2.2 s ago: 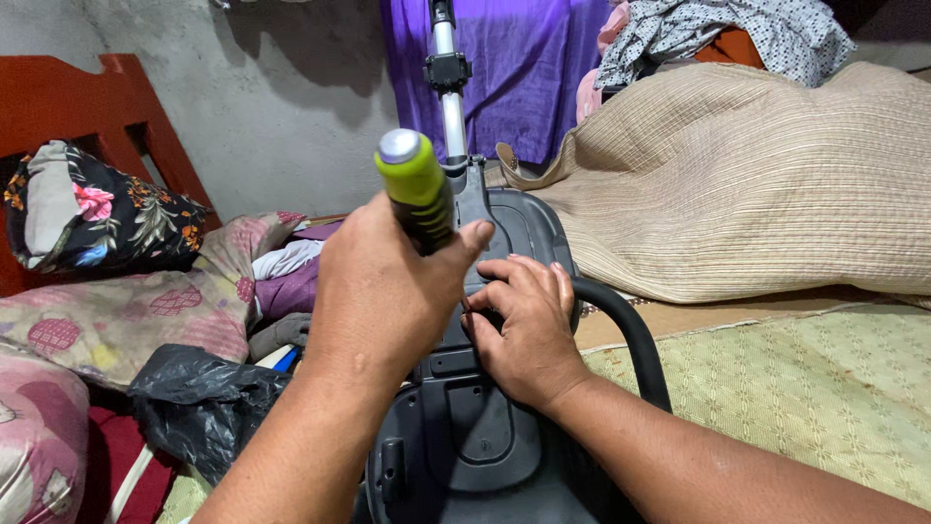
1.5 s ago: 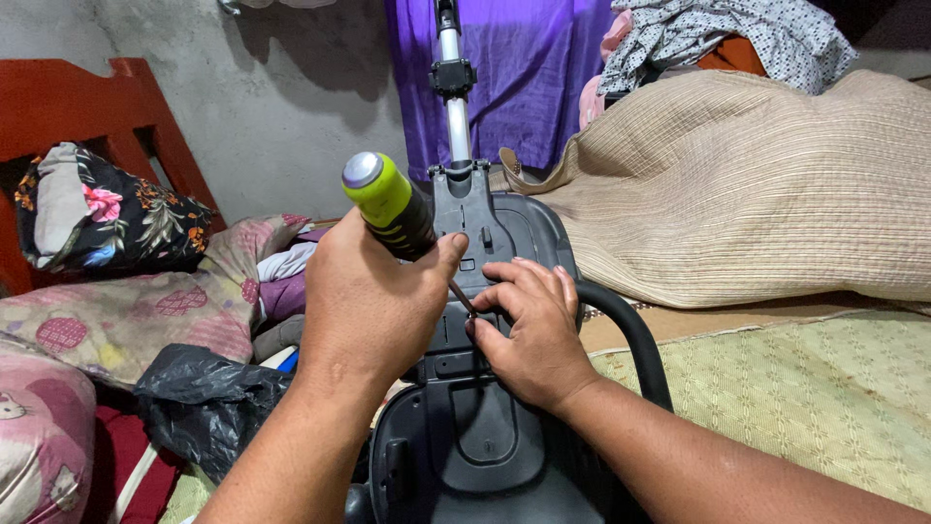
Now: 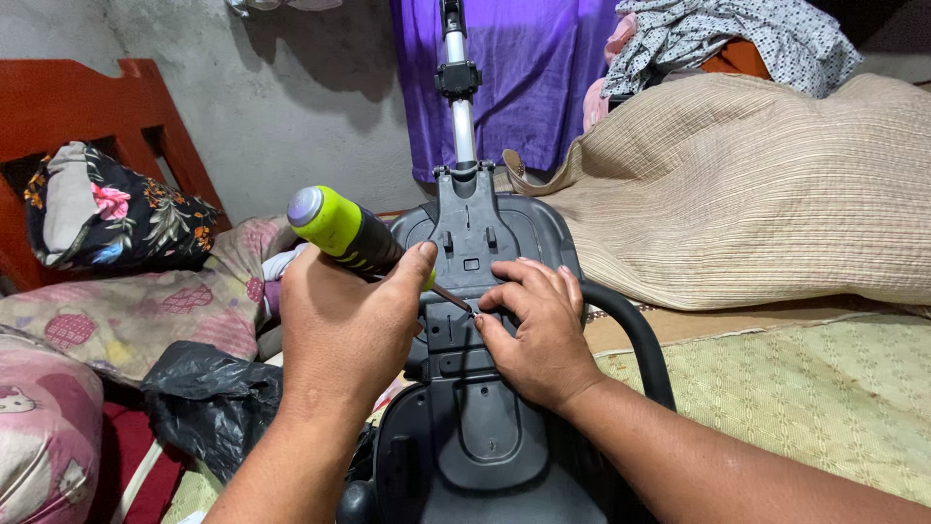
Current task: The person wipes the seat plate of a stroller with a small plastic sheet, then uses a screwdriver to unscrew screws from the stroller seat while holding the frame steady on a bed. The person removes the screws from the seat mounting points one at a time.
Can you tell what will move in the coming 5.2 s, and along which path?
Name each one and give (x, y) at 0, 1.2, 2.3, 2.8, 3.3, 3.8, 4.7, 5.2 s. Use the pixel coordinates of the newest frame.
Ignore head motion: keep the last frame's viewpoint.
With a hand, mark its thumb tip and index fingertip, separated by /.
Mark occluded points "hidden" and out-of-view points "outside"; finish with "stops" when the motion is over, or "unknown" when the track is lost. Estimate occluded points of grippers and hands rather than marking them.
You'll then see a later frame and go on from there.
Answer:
green and black screwdriver: (370, 250) (357, 253) (405, 319) (415, 326) (410, 325) stops
left hand: (430, 247)/(411, 267) (419, 244)/(403, 258) (434, 351)/(426, 334) (438, 359)/(423, 347) (437, 347)/(422, 336) stops
right hand: (481, 323)/(486, 309) (477, 322)/(479, 309) (537, 307)/(542, 297) (534, 299)/(541, 288) (533, 293)/(541, 282) (532, 278)/(542, 275) (484, 316)/(485, 310) (484, 314)/(487, 310)

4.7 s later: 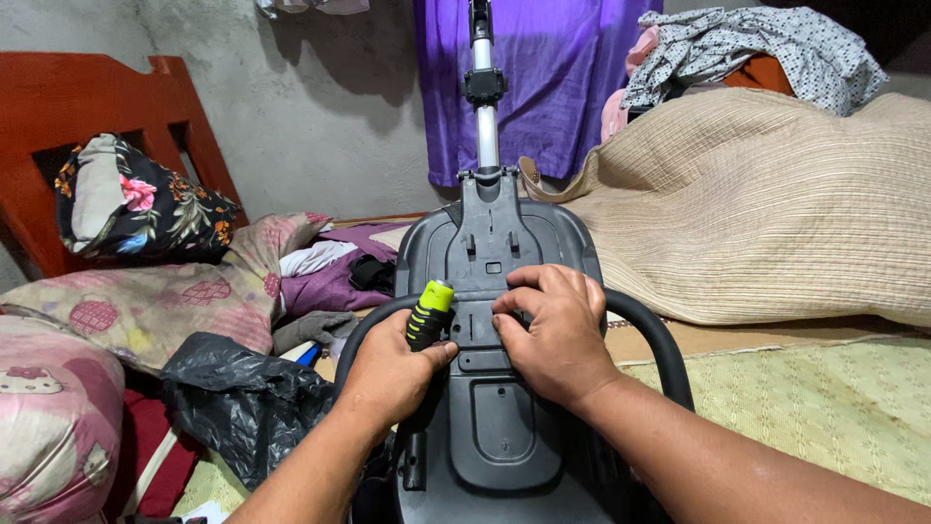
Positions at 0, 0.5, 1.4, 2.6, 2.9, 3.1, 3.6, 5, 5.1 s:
green and black screwdriver: (426, 322) (427, 321) (427, 323) (425, 324) (425, 324) (426, 323) (426, 325) (362, 209) (393, 203)
left hand: (453, 350)/(440, 333) (455, 350)/(440, 332) (456, 351)/(443, 333) (455, 352)/(441, 334) (454, 352)/(441, 334) (455, 352)/(441, 333) (453, 350)/(440, 333) (397, 210)/(392, 223) (423, 192)/(417, 206)
right hand: (500, 320)/(501, 315) (500, 319)/(504, 315) (501, 322)/(507, 320) (497, 322)/(503, 318) (499, 321)/(502, 318) (499, 321)/(506, 318) (474, 345)/(512, 254) (450, 351)/(522, 232) (450, 352)/(524, 233)

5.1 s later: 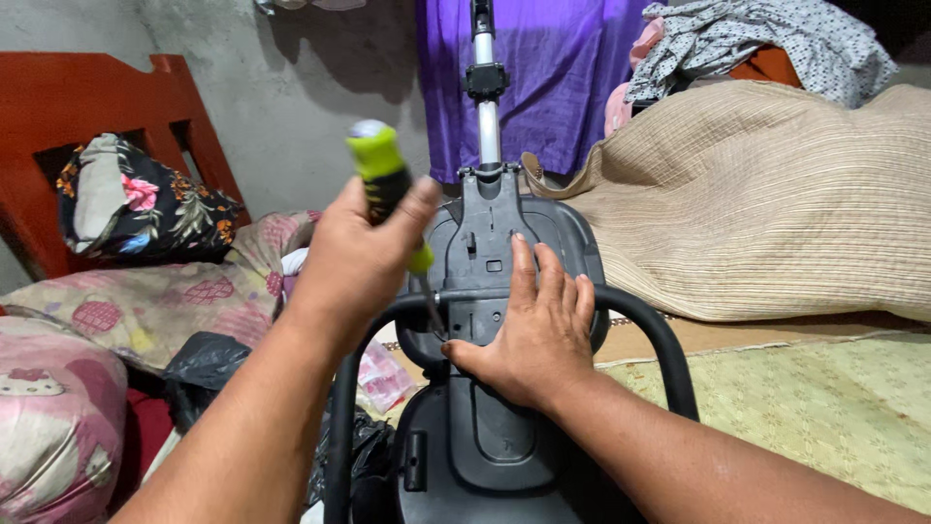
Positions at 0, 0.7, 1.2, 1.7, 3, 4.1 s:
green and black screwdriver: (391, 201) (379, 239) (383, 242) (385, 244) (385, 246) (424, 250)
left hand: (421, 190)/(416, 204) (432, 228)/(416, 228) (435, 231)/(417, 239) (439, 234)/(421, 236) (441, 234)/(419, 246) (483, 269)/(444, 249)

